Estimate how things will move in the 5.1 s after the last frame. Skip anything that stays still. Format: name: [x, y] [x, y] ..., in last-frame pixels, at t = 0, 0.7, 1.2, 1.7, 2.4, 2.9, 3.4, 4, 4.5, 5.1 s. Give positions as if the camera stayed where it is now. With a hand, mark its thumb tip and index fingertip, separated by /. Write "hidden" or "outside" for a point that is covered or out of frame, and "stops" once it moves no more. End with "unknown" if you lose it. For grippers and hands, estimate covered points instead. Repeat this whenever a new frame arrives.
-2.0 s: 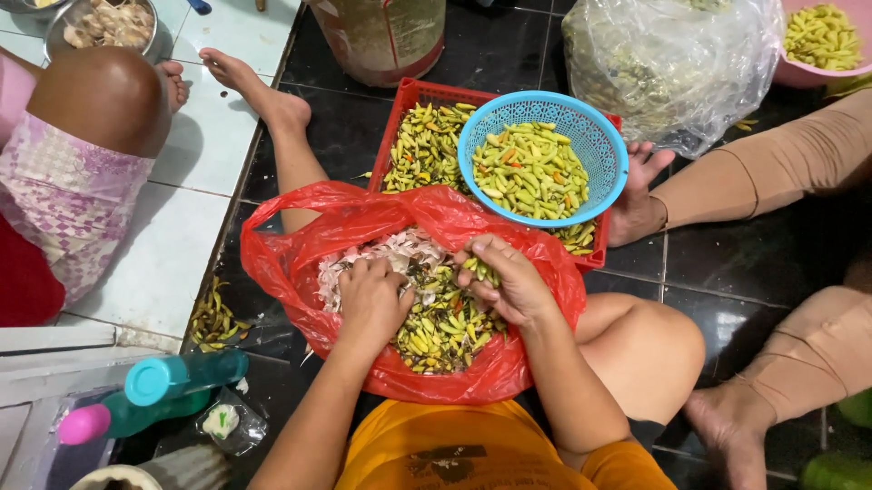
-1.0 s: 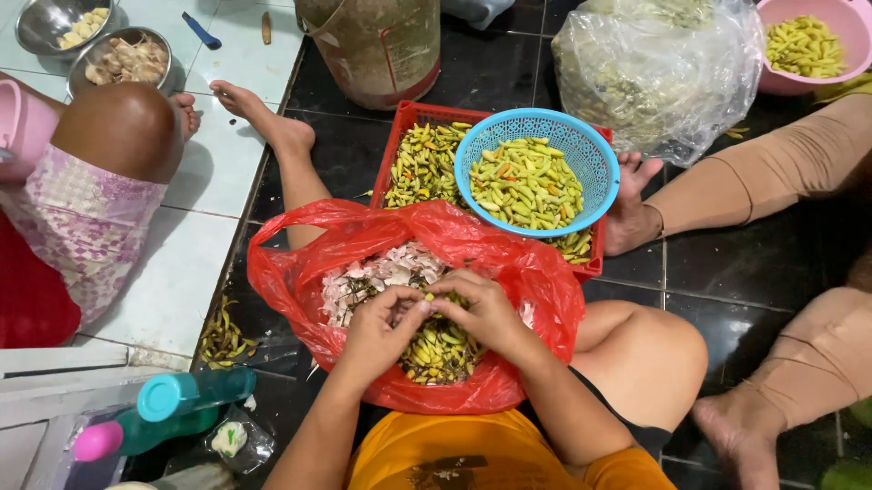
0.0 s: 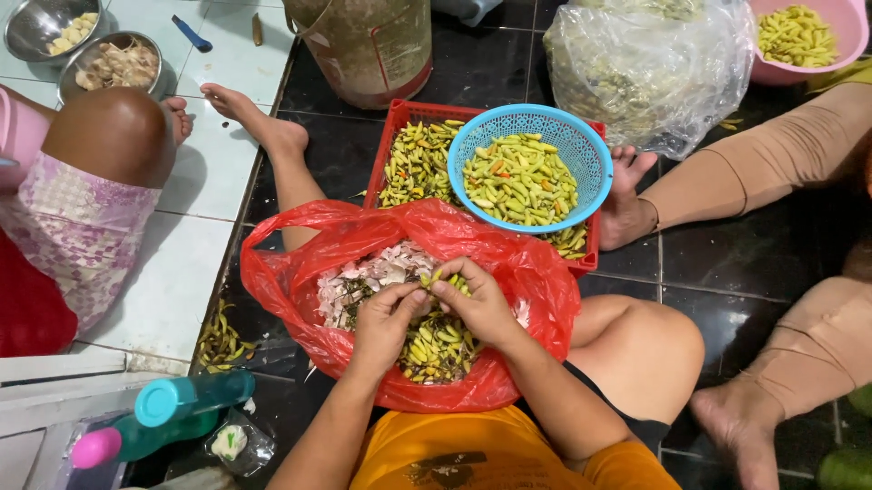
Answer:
handful of green chilies: [456, 283] [452, 291] [484, 276] [484, 267] [469, 286] [471, 291] [471, 286] [487, 282] [479, 279] [476, 291]
left hand: [426, 296]/[427, 291] [420, 304]/[426, 301] [410, 298]/[400, 296] [437, 293]/[419, 285] [436, 305]/[420, 281] [433, 308]/[431, 300] [425, 305]/[431, 306] [447, 294]/[439, 291] [452, 300]/[449, 291] [433, 303]/[436, 293]
right hand: [434, 284]/[436, 275] [434, 294]/[433, 297] [474, 260]/[471, 258] [464, 266]/[462, 257] [449, 297]/[447, 285] [448, 293]/[453, 288] [461, 275]/[462, 274] [482, 256]/[474, 255] [462, 286]/[456, 274] [470, 262]/[466, 272]

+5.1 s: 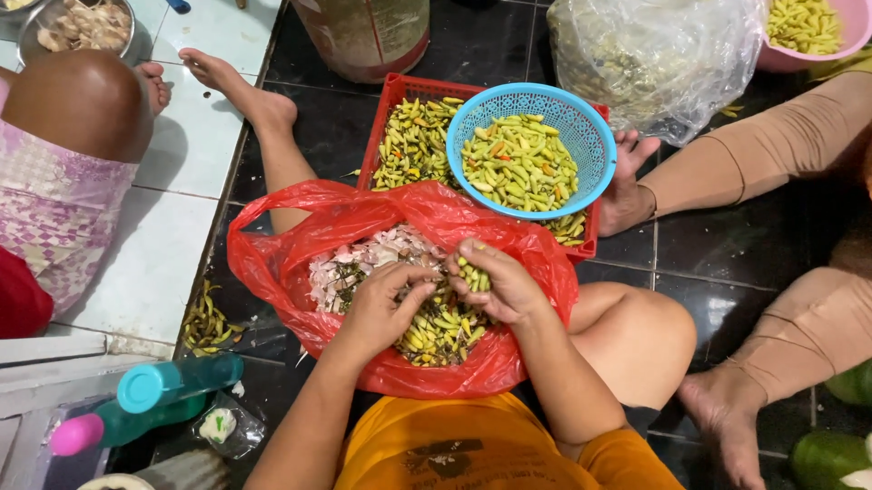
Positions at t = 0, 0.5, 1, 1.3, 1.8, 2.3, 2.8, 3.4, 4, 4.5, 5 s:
handful of green chilies: [473, 276] [484, 276] [469, 279] [461, 295] [444, 301] [450, 300] [458, 286] [454, 289] [465, 279] [466, 277] [448, 299]
spoiled chili pepper: hidden hidden hidden hidden hidden hidden [414, 290] [404, 290] [155, 312] [145, 312] hidden
left hand: [430, 289]/[433, 278] [437, 303]/[429, 298] [429, 299]/[431, 300] [430, 298]/[430, 300] [402, 274]/[408, 277] [387, 266]/[391, 267] [398, 285]/[413, 282] [392, 298]/[395, 285] [153, 318]/[150, 317] [114, 288]/[97, 288] [403, 267]/[397, 259]
right hand: [467, 246]/[463, 257] [479, 241]/[471, 259] [447, 280]/[444, 279] [446, 273]/[442, 283] [437, 281]/[429, 287] [428, 317]/[426, 306] [427, 300]/[433, 281] [423, 300]/[428, 289] [436, 287]/[439, 276] [442, 284]/[437, 273] [419, 300]/[418, 278]

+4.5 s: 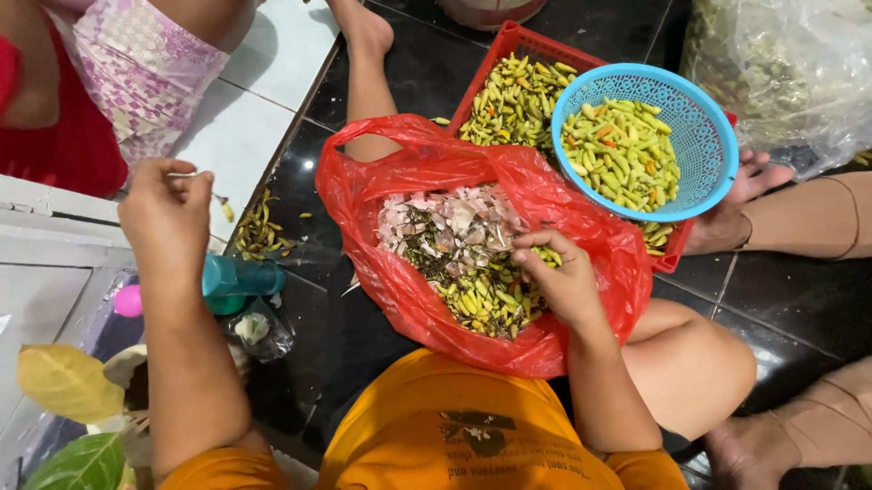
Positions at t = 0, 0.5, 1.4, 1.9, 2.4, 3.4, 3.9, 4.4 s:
handful of green chilies: [546, 256] [526, 274] [530, 274] [634, 215] hidden hidden hidden hidden
handful of green chilies: hidden hidden hidden hidden hidden hidden [546, 280] [519, 272]
left hand: [202, 178]/[188, 174] [489, 229]/[483, 220] [477, 251]/[488, 266] [422, 226]/[425, 214] [351, 242]/[344, 209] [282, 201]/[298, 204] [512, 276]/[510, 271] [514, 276]/[509, 278]
right hand: [519, 257]/[516, 245] [495, 267]/[500, 245] [503, 273]/[498, 268] [597, 208]/[599, 192] [704, 157]/[691, 141] [526, 280]/[535, 273] [526, 283]/[528, 276] [520, 279]/[523, 267]

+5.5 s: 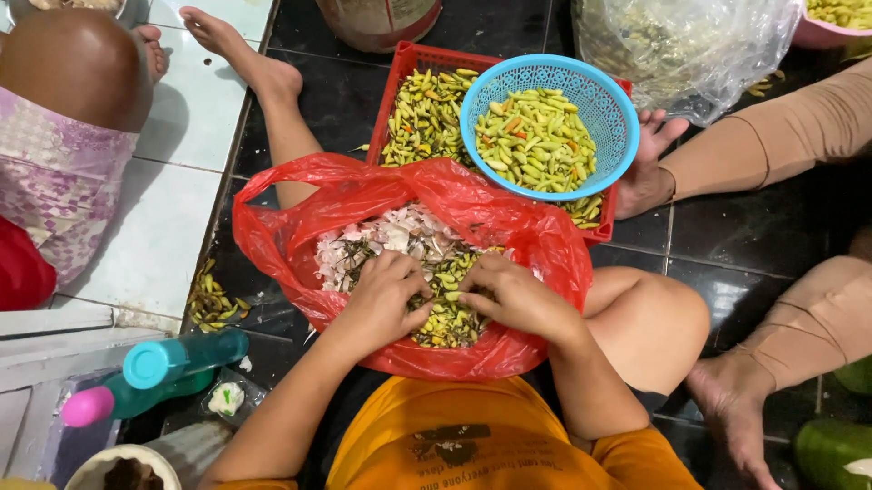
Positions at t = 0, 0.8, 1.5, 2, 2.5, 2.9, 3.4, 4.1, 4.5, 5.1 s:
handful of green chilies: hidden [464, 278] [459, 283] [466, 267] [471, 255] [459, 274] [473, 271] [528, 237] [482, 266] [491, 264]
left hand: [429, 309]/[423, 297] [277, 258]/[287, 247] [430, 299]/[423, 280] [408, 271]/[414, 269] [388, 263]/[389, 252] [434, 274]/[435, 266] [439, 263]/[438, 270] [460, 256]/[457, 254] [441, 268]/[441, 266] [401, 256]/[397, 241]
right hand: [464, 301]/[468, 294] [465, 290]/[453, 273] [451, 293]/[449, 276] [469, 266]/[462, 258] [463, 266]/[454, 244] [442, 283]/[442, 266] [458, 272]/[453, 264] [537, 216]/[522, 211] [455, 278]/[454, 261] [480, 271]/[472, 260]

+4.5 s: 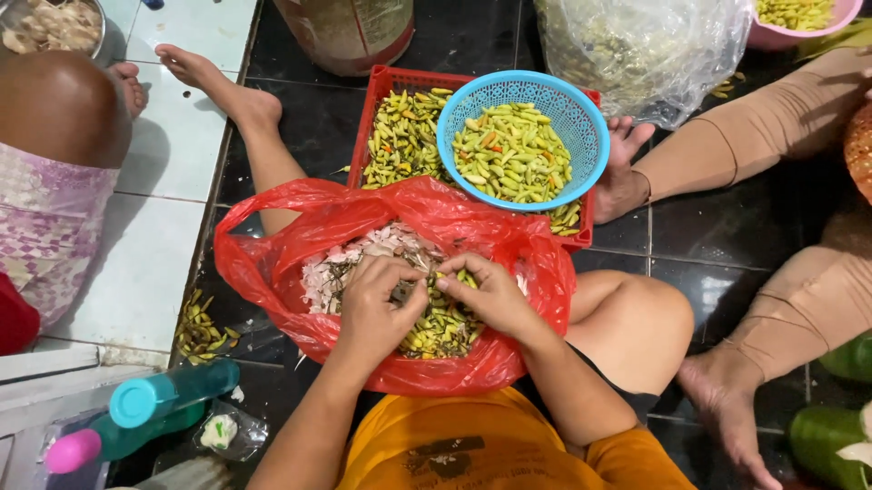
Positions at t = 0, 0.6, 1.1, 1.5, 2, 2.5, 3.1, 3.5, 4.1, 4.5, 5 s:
handful of green chilies: [463, 279] [472, 276] [481, 269] [482, 280] [450, 268] [471, 257] [453, 275] [458, 278] [480, 265] [450, 282] [445, 278]
left hand: [422, 283]/[421, 281] [383, 274]/[379, 259] [408, 274]/[416, 267] [357, 272]/[354, 259] [408, 286]/[412, 281] [424, 277]/[422, 271] [414, 285]/[420, 276] [423, 291]/[427, 293] [406, 295]/[401, 284] [413, 298]/[411, 291] [410, 286]/[410, 290]
right hand: [438, 293]/[436, 275] [462, 284]/[453, 273] [479, 266]/[463, 248] [471, 257]/[465, 252] [434, 280]/[428, 267] [478, 246]/[470, 242] [428, 282]/[424, 267] [452, 254]/[448, 256] [469, 252]/[463, 245] [428, 290]/[425, 277] [437, 275]/[433, 271]

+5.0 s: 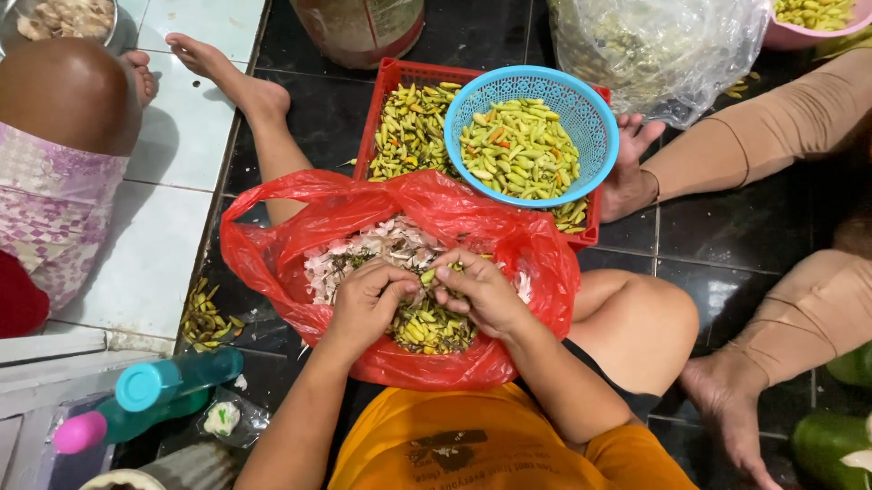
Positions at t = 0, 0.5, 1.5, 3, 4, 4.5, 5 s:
handful of green chilies: [451, 275] [478, 266] [447, 284] [461, 275] [448, 290] [489, 270] [461, 277]
left hand: [416, 282]/[416, 286] [403, 281]/[405, 275] [407, 280]/[415, 288] [428, 291]/[422, 294] [426, 297]/[427, 305] [433, 303]/[434, 293] [434, 288]/[431, 276]
right hand: [442, 271]/[439, 267] [480, 248]/[472, 239] [429, 287]/[423, 278] [448, 280]/[444, 271] [442, 295]/[438, 289] [487, 241]/[474, 246] [446, 280]/[437, 267]

